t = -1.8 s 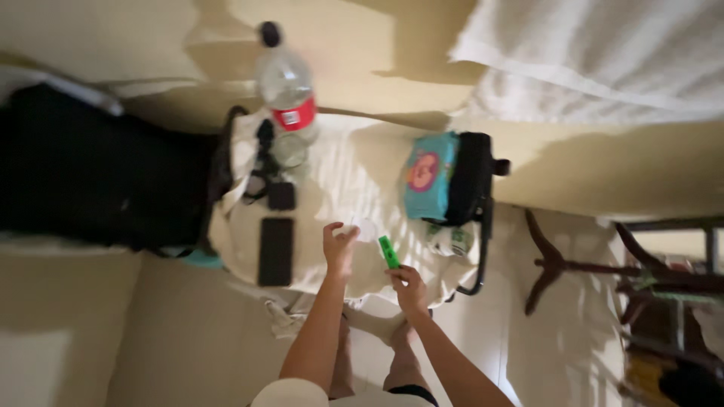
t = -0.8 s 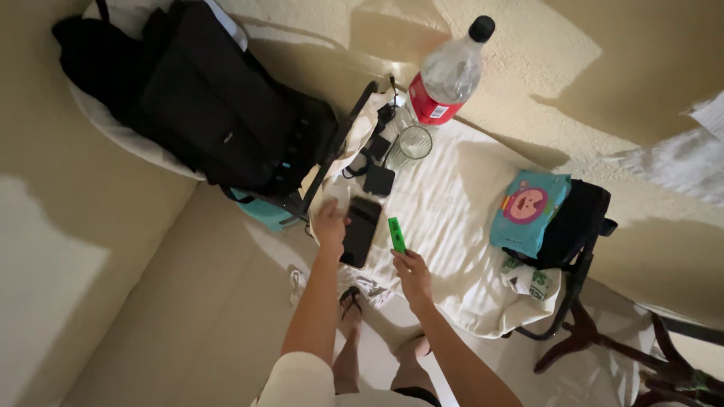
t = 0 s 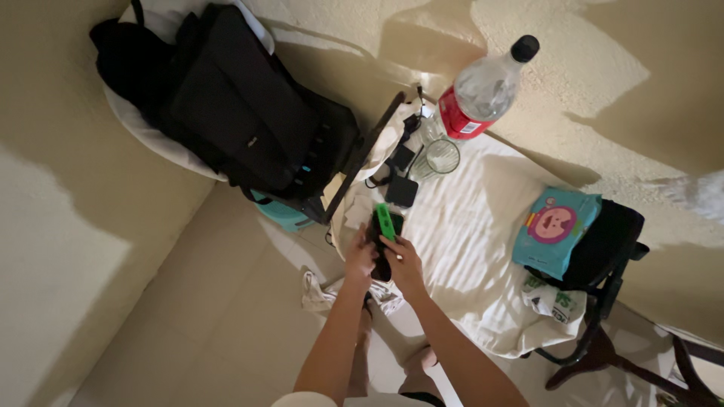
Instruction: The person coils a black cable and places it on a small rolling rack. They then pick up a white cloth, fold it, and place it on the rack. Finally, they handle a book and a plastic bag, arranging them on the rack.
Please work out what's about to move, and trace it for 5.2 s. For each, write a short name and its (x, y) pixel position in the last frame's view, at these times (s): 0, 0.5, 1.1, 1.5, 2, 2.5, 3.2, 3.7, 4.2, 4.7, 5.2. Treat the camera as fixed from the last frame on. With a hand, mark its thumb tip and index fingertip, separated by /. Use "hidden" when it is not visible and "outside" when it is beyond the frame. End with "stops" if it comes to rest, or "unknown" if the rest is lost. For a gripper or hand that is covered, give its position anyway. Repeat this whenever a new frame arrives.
green highlighter: (385, 223) (355, 218) stops
left hand: (371, 244)/(363, 224) (346, 260)/(348, 247) (453, 275)/(466, 274) (547, 326)/(558, 309) (601, 395)/(639, 379) (664, 373)/(669, 373) outside outside outside outside outside
right hand: (387, 252)/(384, 238) (355, 258)/(353, 250) (462, 307)/(469, 292) (541, 335)/(541, 324) (608, 372)/(595, 339) (686, 377)/(641, 326) outside outside outside outside outside

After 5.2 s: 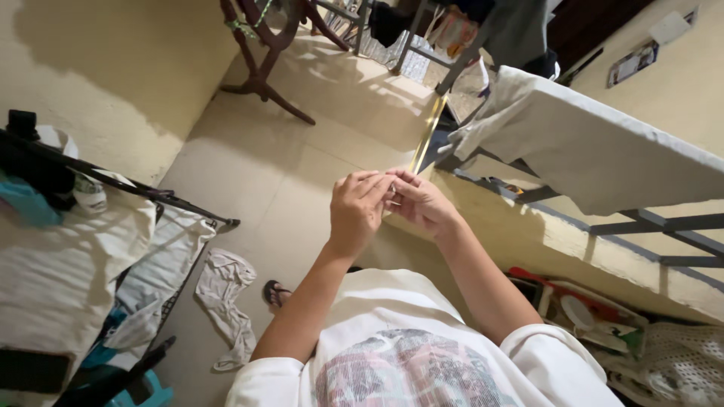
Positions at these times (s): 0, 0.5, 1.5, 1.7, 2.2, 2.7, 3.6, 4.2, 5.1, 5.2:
white tank top: (226, 300) (226, 300) (226, 300) (226, 300) (226, 300) (226, 300) (239, 279) (263, 260) (250, 276) (258, 286)
left hand: (385, 196)/(390, 178) (362, 211)/(359, 204) outside outside (146, 370)/(127, 375) (206, 325)/(199, 323) (227, 349)/(221, 351) (268, 308)/(260, 305) (257, 307)/(261, 307) (253, 304)/(256, 304)
right hand: (400, 181)/(391, 175) (372, 198)/(366, 196) (161, 390)/(155, 393) (167, 378)/(163, 381) (161, 286)/(158, 285) (154, 228)/(144, 217) (253, 249)/(257, 244) (263, 285)/(253, 274) (258, 284)/(257, 286) (258, 274)/(255, 274)

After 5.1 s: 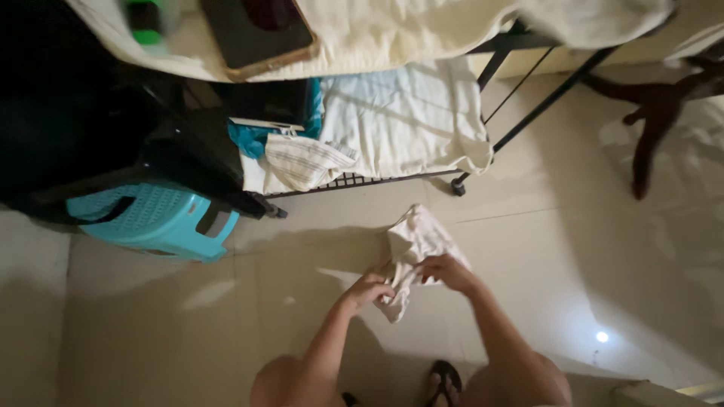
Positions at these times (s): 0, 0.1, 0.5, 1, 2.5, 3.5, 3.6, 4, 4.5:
white tank top: (416, 251) (419, 272) (458, 269) (473, 254) (474, 272) (512, 265) (518, 264) (514, 272) (538, 255)
left hand: (394, 290)/(394, 295) (403, 283)/(401, 288) (393, 252)/(400, 259) (433, 227)/(447, 234) (406, 296)/(401, 280) (408, 228)/(404, 220) (404, 223)/(402, 216) (407, 208)/(400, 207) (389, 220)/(394, 201)
right hand: (424, 270)/(418, 270) (451, 263)/(446, 259) (578, 231)/(569, 243) (526, 231)/(504, 234) (555, 348)/(556, 343) (650, 329)/(644, 313) (664, 331)/(662, 314) (657, 319)/(654, 312) (673, 345)/(688, 344)

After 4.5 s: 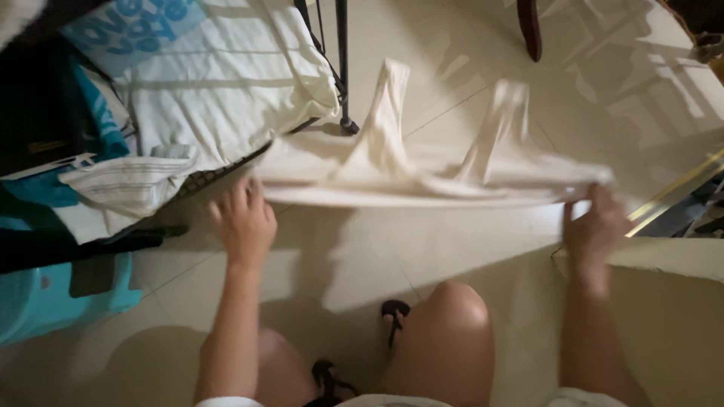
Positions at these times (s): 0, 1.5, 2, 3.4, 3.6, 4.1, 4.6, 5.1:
white tank top: (424, 175) (406, 204) (414, 221) (390, 171) (395, 202) (394, 228) (377, 213) (298, 195)
left hand: (261, 203)/(255, 182) (281, 222)/(276, 213) (223, 223)/(214, 215) (321, 199)/(336, 191) (338, 240)/(348, 234) (348, 226)/(337, 203) (356, 263)/(354, 253) (213, 216)/(186, 201)
right hand: (575, 206)/(586, 201) (544, 217)/(533, 212) (608, 186)/(601, 183) (468, 199)/(461, 175) (444, 237)/(432, 229) (444, 217)/(453, 191) (400, 253)/(393, 225) (350, 233)/(333, 210)

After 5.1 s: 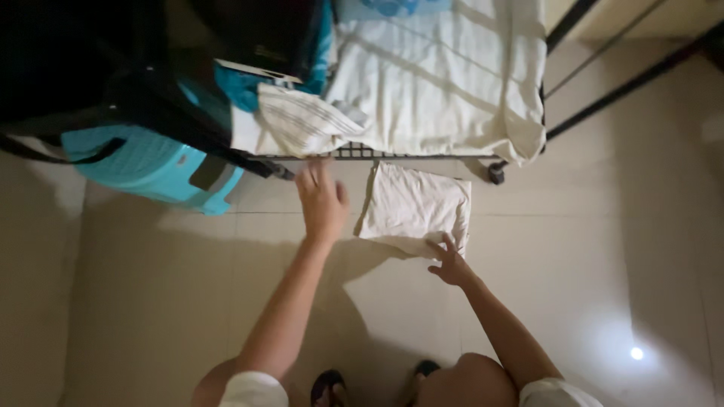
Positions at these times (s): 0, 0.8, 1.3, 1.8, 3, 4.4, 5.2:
striped cloth: (305, 119) (386, 217) (476, 73) (332, 148) (456, 202) (413, 100) (490, 9)
black Bible: (269, 36) (269, 36) (269, 36) (269, 36) (296, 88) (487, 207) (359, 161)
left hand: (338, 186)/(327, 159) (390, 194)/(380, 186) (289, 153)/(265, 135) (268, 151)/(267, 143) (296, 118)/(291, 114) (390, 272)/(307, 230) (352, 263)/(327, 200)
right hand: (428, 269)/(425, 238) (402, 227)/(401, 210) (465, 80)/(468, 64) (348, 154)/(340, 153) (494, 185)/(482, 171) (448, 188)/(420, 152) (434, 138)/(525, 10)

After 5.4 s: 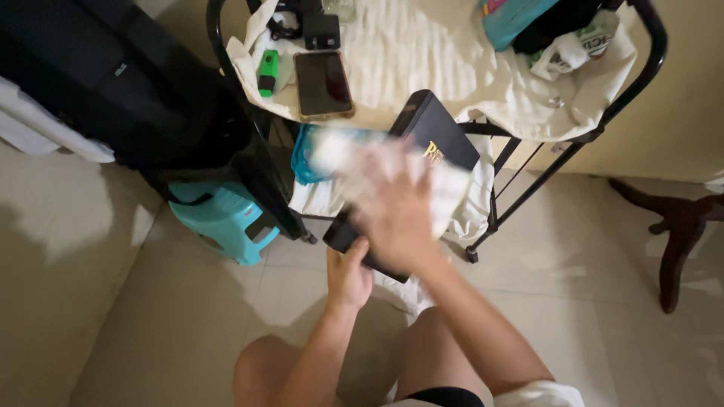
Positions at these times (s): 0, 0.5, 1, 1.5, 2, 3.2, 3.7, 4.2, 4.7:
striped cloth: (356, 158) (480, 107) (458, 61) (447, 172) (442, 231) (457, 244) (455, 272) (429, 283) (447, 299)
black Bible: (413, 170) (408, 134) (409, 57) (415, 66) stops
teal plastic bag: (308, 156) (308, 156) (308, 156) (308, 156) (324, 150) (456, 165) (456, 186) (457, 221) (468, 239)
left hand: (363, 238)/(359, 218) (358, 186)/(376, 165) (397, 73)/(420, 79) (330, 168)/(338, 173) (337, 156)/(338, 162) (432, 205)/(426, 199) (417, 123)/(411, 109) (416, 215)/(417, 213) (403, 199)/(411, 191)
right hand: (371, 192)/(369, 155) (450, 145)/(490, 108) (452, 102)/(458, 71) (446, 191)/(442, 182) (445, 235)/(449, 231) (469, 208)/(472, 206) (474, 226)/(474, 223) (472, 257)/(468, 252) (481, 261)/(488, 256)

